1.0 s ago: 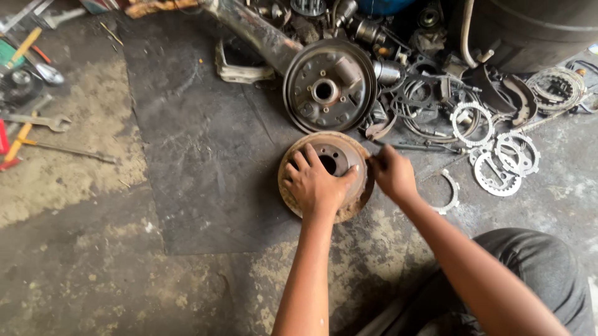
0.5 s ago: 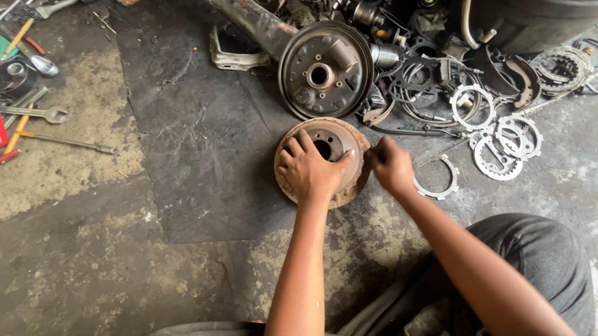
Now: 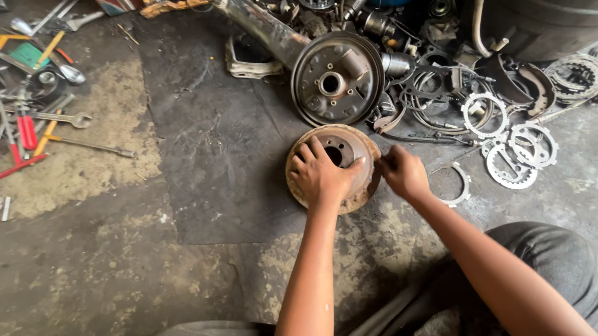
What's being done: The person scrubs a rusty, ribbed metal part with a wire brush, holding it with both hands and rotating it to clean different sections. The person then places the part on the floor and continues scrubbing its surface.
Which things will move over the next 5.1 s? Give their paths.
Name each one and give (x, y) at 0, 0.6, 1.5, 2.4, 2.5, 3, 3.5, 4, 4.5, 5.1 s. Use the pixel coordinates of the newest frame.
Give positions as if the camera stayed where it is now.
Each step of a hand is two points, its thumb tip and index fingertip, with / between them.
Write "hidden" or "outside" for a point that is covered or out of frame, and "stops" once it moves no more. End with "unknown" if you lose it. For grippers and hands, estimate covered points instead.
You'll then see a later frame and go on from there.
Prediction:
small dark wire brush: (380, 163) (381, 144) (382, 157) (379, 157) (381, 141) (382, 150) (377, 155) (377, 143) (392, 148) (374, 157)
left hand: (362, 161)/(309, 135) (366, 161)/(314, 134) (366, 162)/(313, 134) (362, 160)/(307, 134) (368, 163)/(312, 135) (366, 164)/(313, 136) (370, 166)/(323, 141) (369, 220)/(339, 190) (293, 276)/(266, 259) (316, 197)/(298, 187)
right hand: (376, 156)/(389, 156) (375, 143)/(386, 143) (379, 155)/(388, 157) (377, 152)/(389, 155) (374, 139)/(386, 140) (378, 147)/(389, 147) (379, 152)/(387, 154) (373, 142)/(384, 144) (385, 147)/(386, 144) (372, 154)/(382, 155)

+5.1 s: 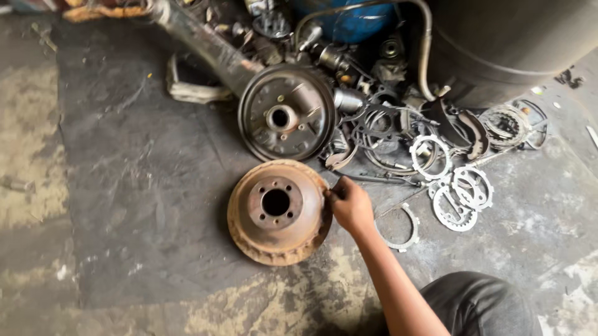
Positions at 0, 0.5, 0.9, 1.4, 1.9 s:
rusty ribbed brake drum: (278, 212) (277, 212) (292, 215) stops
small dark wire brush: (330, 195) (326, 192) (330, 176) (333, 178) (335, 174)
left hand: (265, 244)/(247, 231) (303, 182)/(290, 172) (317, 183)/(301, 168) (313, 178)/(285, 162) (316, 179)/(288, 163)
right hand: (328, 193)/(339, 193) (321, 189)/(329, 185) (330, 174)/(335, 172) (330, 175)/(337, 173) (333, 173)/(340, 172)

